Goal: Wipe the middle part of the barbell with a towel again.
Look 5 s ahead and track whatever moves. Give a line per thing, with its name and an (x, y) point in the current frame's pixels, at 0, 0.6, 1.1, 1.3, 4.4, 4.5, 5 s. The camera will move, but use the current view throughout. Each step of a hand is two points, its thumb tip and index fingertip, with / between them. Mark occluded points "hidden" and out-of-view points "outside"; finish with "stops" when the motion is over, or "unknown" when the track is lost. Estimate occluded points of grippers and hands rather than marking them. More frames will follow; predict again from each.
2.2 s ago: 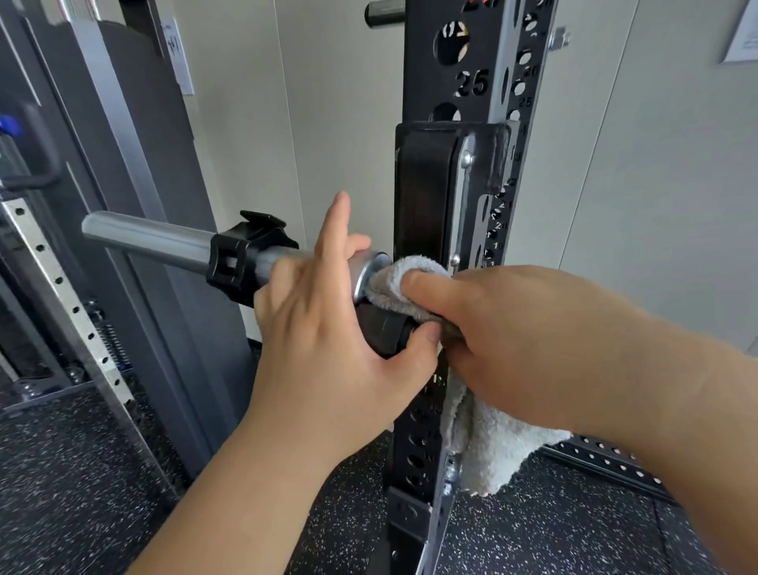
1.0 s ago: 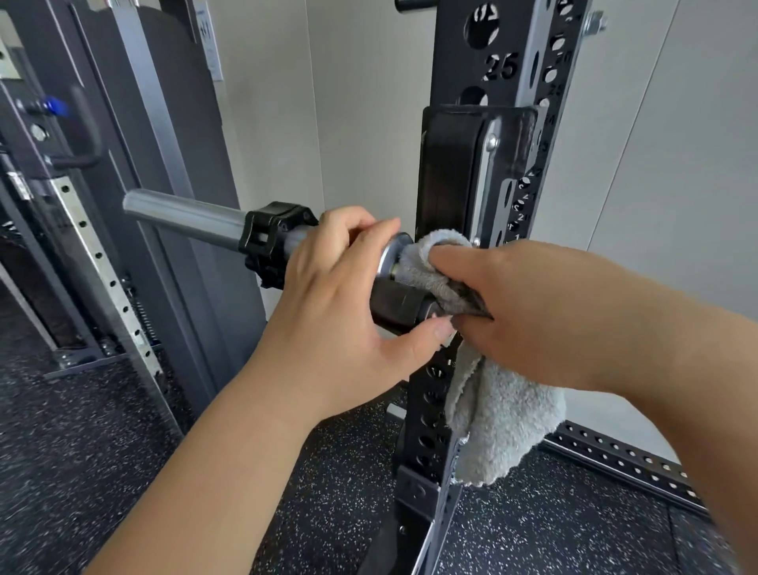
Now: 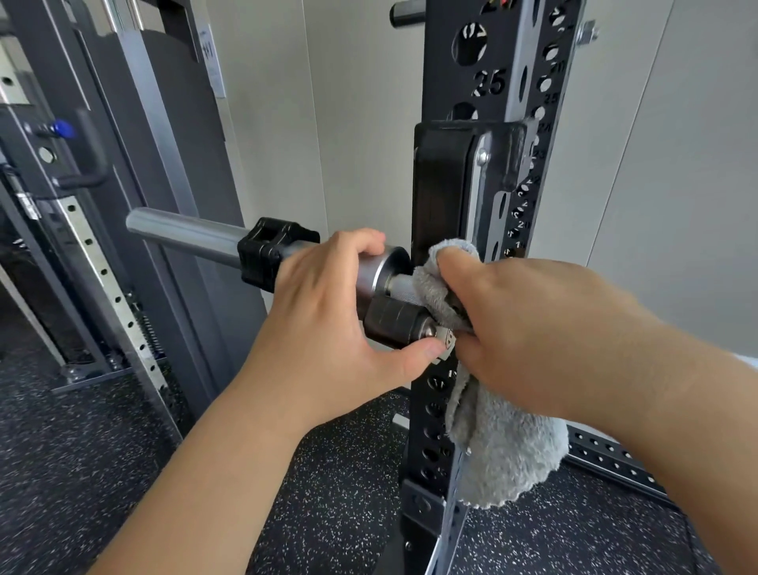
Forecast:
grey towel: (500, 427) (525, 437) (523, 412) (535, 411) (574, 397) (581, 408) (627, 447)
steel barbell with black clamp: (409, 290) (458, 306) (452, 300) (468, 305) (488, 311) (495, 314) (530, 323)
left hand: (441, 343)/(388, 243) (442, 338)/(418, 247) (454, 305)/(445, 271) (454, 308)/(454, 293) (510, 335)/(495, 294) (516, 326)/(498, 297) (534, 318)/(511, 309)
right hand: (450, 325)/(457, 293) (485, 320)/(464, 281) (517, 353)/(516, 314) (506, 358)/(538, 317) (538, 347)/(563, 328) (553, 320)/(589, 326) (601, 362)/(634, 371)

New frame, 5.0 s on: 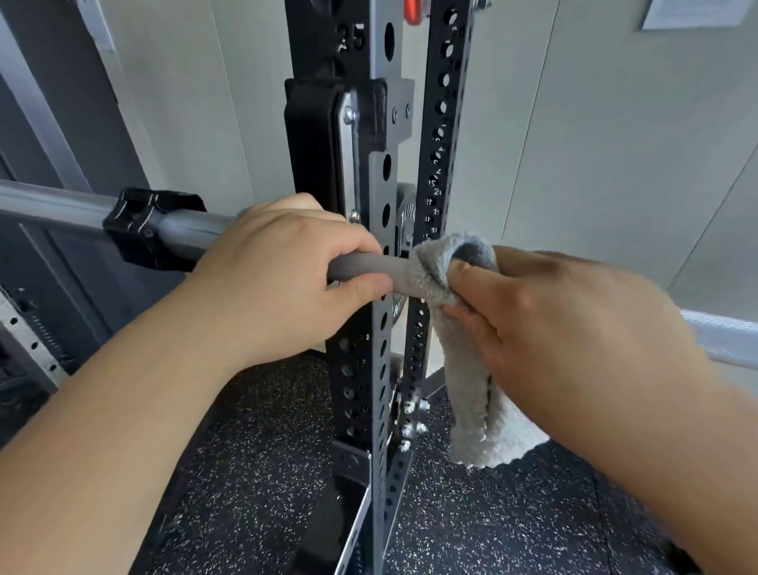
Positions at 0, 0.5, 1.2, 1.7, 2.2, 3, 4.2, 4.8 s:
grey towel: (471, 373) (483, 402) (452, 398) (458, 400) (447, 398) (467, 420) (477, 403) (486, 393)
steel barbell with black clamp: (397, 275) (400, 275) (393, 275) (384, 273) (374, 265) (400, 275) (409, 276) (410, 272)
right hand: (454, 304)/(478, 309) (490, 307)/(466, 291) (447, 292)/(473, 301) (427, 292)/(466, 294) (416, 286)/(416, 277) (443, 260)/(466, 264) (460, 276)/(483, 244) (423, 280)/(473, 283)

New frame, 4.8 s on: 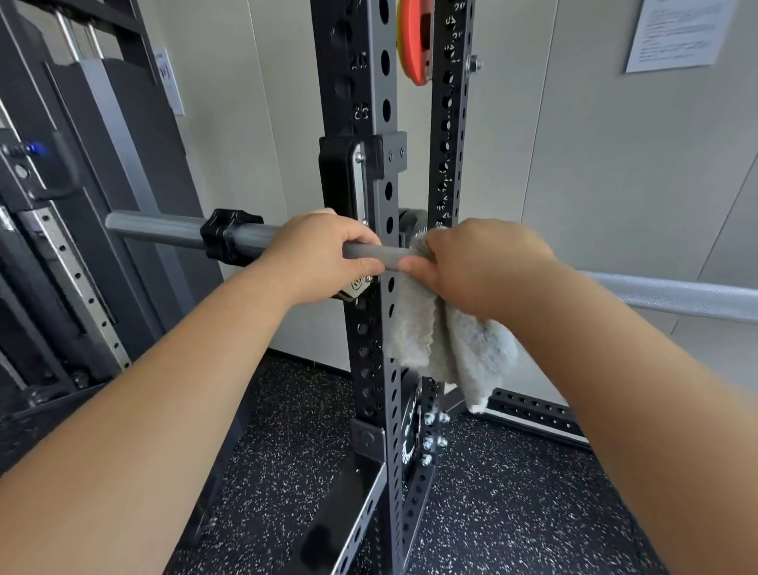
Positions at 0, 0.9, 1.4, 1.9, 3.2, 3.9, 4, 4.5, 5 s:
grey towel: (448, 332) (445, 327) (411, 340) (419, 331) (438, 334) (484, 347) (500, 347) (488, 355) (465, 341)
steel barbell with black clamp: (400, 257) (403, 259) (396, 256) (392, 256) (414, 260) (442, 264) (443, 265) (425, 263) (418, 262)
right hand: (402, 254)/(439, 260) (413, 271)/(447, 248) (399, 264)/(401, 236) (397, 254)/(423, 238) (419, 249)/(443, 239) (473, 267)/(503, 259) (476, 266)/(512, 261) (485, 292)/(491, 273) (481, 281)/(477, 282)

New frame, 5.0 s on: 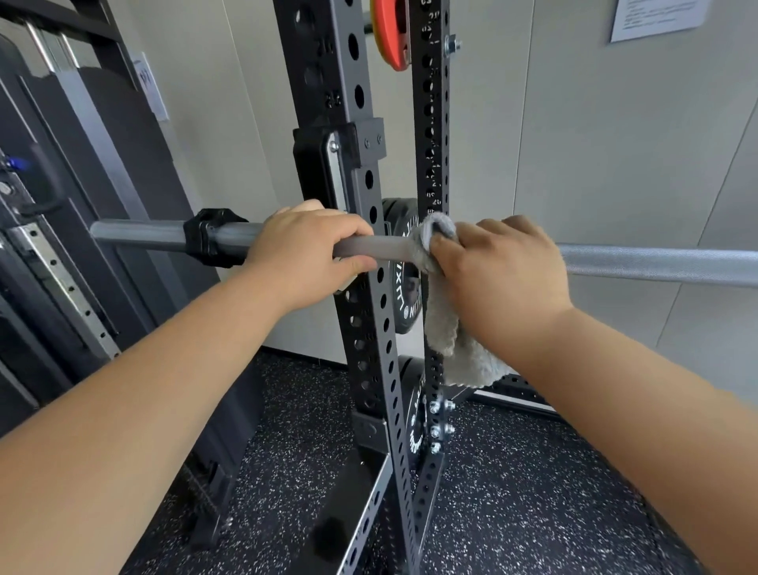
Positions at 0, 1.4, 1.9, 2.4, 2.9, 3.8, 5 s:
grey towel: (452, 326) (443, 328) (439, 331) (443, 334) (451, 319) (480, 316) (471, 317)
steel barbell with black clamp: (400, 249) (386, 248) (382, 248) (376, 247) (382, 248) (407, 249) (435, 251)
left hand: (377, 256)/(369, 242) (383, 256)/(365, 247) (382, 260)/(366, 249) (383, 258)/(368, 246) (382, 256)/(365, 247) (381, 256)/(363, 245) (408, 216)/(396, 255)
right hand: (465, 263)/(461, 265) (435, 264)/(433, 246) (397, 254)/(428, 242) (389, 251)/(422, 243) (401, 234)/(455, 246) (451, 234)/(490, 243) (483, 220)/(510, 252)

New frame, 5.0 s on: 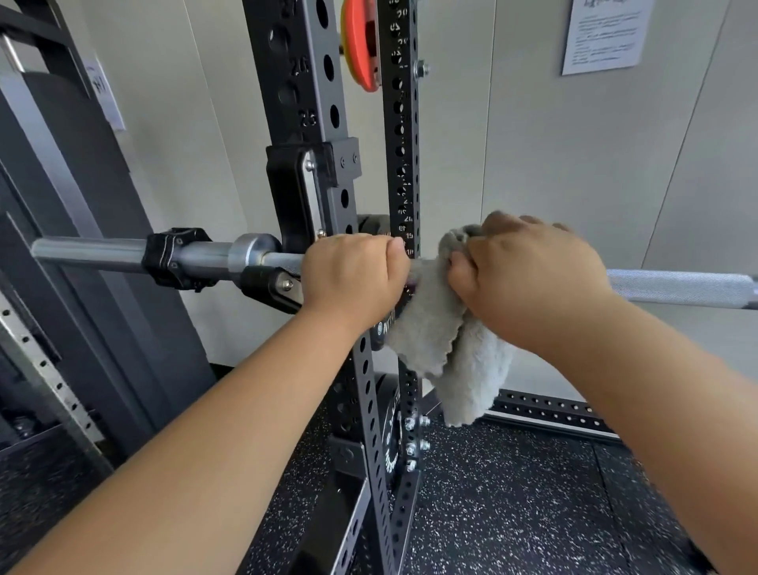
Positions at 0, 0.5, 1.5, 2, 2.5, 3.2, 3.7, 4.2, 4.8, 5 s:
grey towel: (452, 338) (462, 345) (472, 366) (472, 341) (451, 350) (459, 341) (441, 344) (445, 354) (444, 347) (452, 356)
left hand: (387, 237)/(376, 276) (382, 240)/(382, 271) (383, 240)/(385, 265) stops
right hand: (462, 242)/(488, 273) (475, 268)/(468, 239) (450, 270)/(455, 264) (434, 244)/(460, 259) (446, 277)/(442, 248) (467, 278)/(453, 259) (442, 265)/(440, 255) (433, 254)/(441, 263) (445, 265)/(451, 258) (457, 270)/(455, 258)

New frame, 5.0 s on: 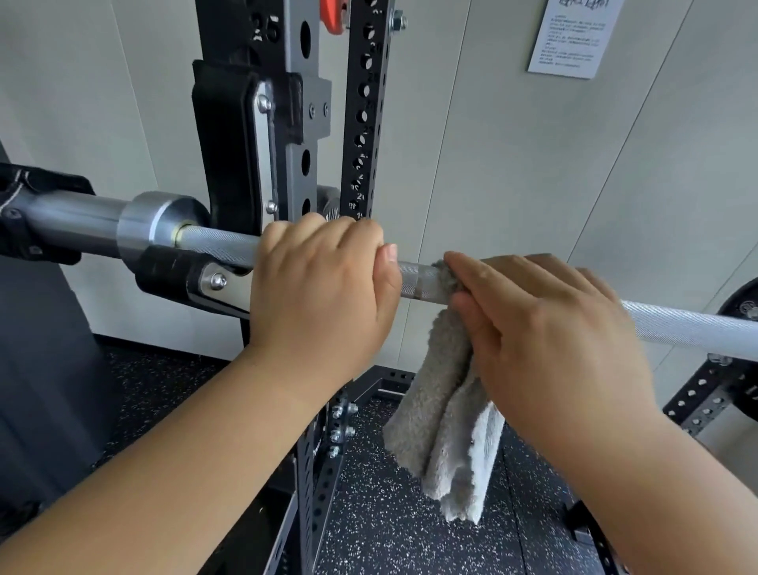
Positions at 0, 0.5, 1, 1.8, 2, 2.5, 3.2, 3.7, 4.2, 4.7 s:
grey towel: (448, 397) (442, 383) (448, 393) (451, 401) (445, 390) (449, 389) (431, 360) (430, 370) (443, 376) (444, 381)
steel barbell with black clamp: (415, 281) (423, 283) (425, 284) (434, 286) (421, 281) (423, 283) (434, 285) stops
left hand: (377, 237)/(365, 264) (408, 220)/(354, 266) (376, 236)/(367, 270) (385, 231)/(356, 281) (381, 234)/(370, 276) (380, 236)/(370, 273) (402, 228)/(369, 282) (406, 229)/(373, 280) (398, 227)/(387, 271) (400, 235)/(382, 261)
right hand: (467, 287)/(458, 267) (465, 285)/(455, 262) (472, 275)/(464, 269) (485, 293)/(476, 265) (440, 257)/(456, 279) (460, 252)/(489, 296) (461, 239)/(467, 253) (421, 300)/(453, 280) (454, 281)/(455, 271) (464, 280)/(471, 282)

